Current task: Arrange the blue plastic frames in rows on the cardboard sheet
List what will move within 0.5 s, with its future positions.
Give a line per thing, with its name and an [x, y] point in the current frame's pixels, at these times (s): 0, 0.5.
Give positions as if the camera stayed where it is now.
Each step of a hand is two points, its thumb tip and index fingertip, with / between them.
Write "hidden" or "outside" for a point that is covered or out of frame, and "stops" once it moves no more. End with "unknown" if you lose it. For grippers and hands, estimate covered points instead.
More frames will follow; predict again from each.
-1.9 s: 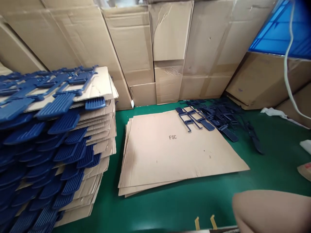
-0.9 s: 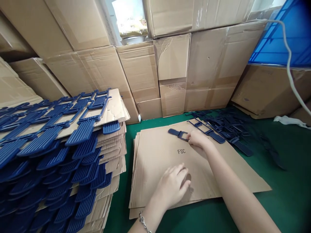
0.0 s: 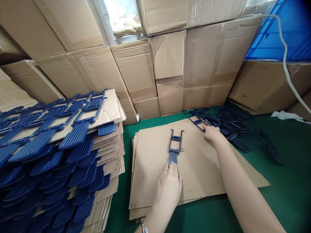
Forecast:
blue plastic frame: [174, 146] [151, 143]
left hand: [178, 178]/[174, 164] [163, 166]/[154, 157]
right hand: [207, 135]/[203, 129] [200, 138]/[196, 133]

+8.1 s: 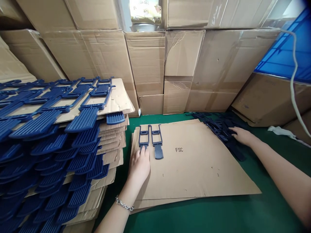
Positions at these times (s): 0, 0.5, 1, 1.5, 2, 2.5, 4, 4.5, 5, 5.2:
blue plastic frame: hidden hidden hidden [214, 123] [186, 155] [184, 150] [177, 140] [172, 139] [168, 141] [168, 141]
blue plastic frame: hidden [234, 111] [233, 114] [231, 118] [199, 153] [220, 148] [219, 149] [215, 150] [199, 150] [188, 142]
left hand: [145, 157]/[147, 150] [146, 157]/[147, 149] [145, 157]/[148, 149] [169, 170]/[172, 153] [192, 180]/[191, 171] [197, 173]/[195, 159] [182, 159]/[183, 152] [171, 158]/[178, 152] [177, 171]/[182, 167] [173, 171]/[179, 167]
right hand: [232, 134]/[229, 129] [237, 118]/[234, 115] unknown

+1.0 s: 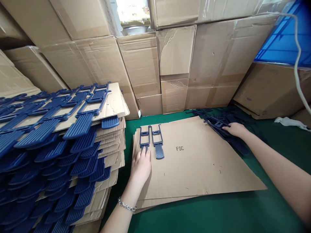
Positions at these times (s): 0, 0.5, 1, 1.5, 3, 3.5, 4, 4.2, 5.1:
blue plastic frame: hidden [213, 119] [186, 153] [184, 148] [177, 139] [171, 139] [167, 140] stops
blue plastic frame: [230, 109] [226, 114] [198, 151] [219, 144] [218, 146] [213, 147] [198, 148] [187, 141] [178, 137]
left hand: [147, 158]/[149, 149] [168, 169]/[170, 153] [193, 179]/[192, 169] [198, 170]/[196, 157] [182, 157]/[184, 150] [172, 158]/[179, 151] [177, 170]/[182, 165] [173, 171]/[179, 166] [169, 169]/[175, 166]

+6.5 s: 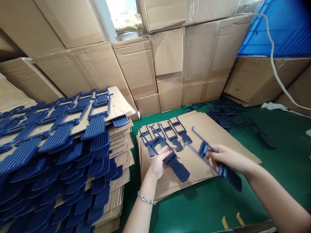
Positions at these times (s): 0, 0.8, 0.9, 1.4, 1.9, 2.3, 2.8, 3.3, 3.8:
blue plastic frame: [170, 135] [170, 135] [170, 135] [170, 135] [171, 128] [169, 132] [169, 132] [169, 131] [169, 137]
blue plastic frame: [214, 159] [204, 135] [200, 131] [203, 134] stops
blue plastic frame: [167, 156] [166, 163] [166, 163] [162, 160] [175, 175] [178, 177] [177, 175] [177, 174] [179, 173]
left hand: [170, 150]/[175, 148] [169, 166]/[176, 172] [169, 166]/[176, 172] [164, 163]/[172, 167] [175, 185]/[184, 193] [181, 191]/[192, 200] [176, 188]/[193, 199] [176, 188]/[191, 198] [181, 185]/[193, 194]
right hand: [204, 154]/[205, 158] [209, 145]/[206, 140] [204, 141]/[202, 136] [173, 144]/[170, 133] [161, 150]/[159, 138] [158, 152]/[157, 140] [148, 154]/[147, 143] [159, 148]/[157, 139] [179, 143]/[179, 134]

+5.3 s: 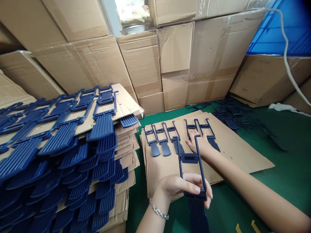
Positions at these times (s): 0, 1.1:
blue plastic frame: [193, 131] [185, 133]
blue plastic frame: [208, 133] [201, 128]
blue plastic frame: [192, 178] [186, 165]
left hand: [198, 191]/[211, 197] [186, 158]/[199, 168]
right hand: [189, 138]/[189, 132] [202, 137]/[200, 131]

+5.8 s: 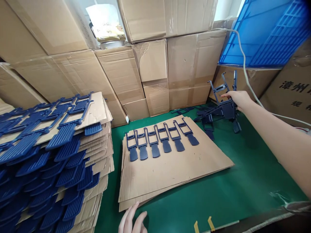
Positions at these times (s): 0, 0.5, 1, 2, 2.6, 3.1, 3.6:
bunch of blue plastic frames: [225, 100] [221, 100] [217, 100] [145, 126] [157, 123] [191, 103] [183, 137]
small bunch of blue plastic frames: [209, 116] [208, 116] [206, 115] [145, 158] [151, 147] [154, 139] [145, 152]

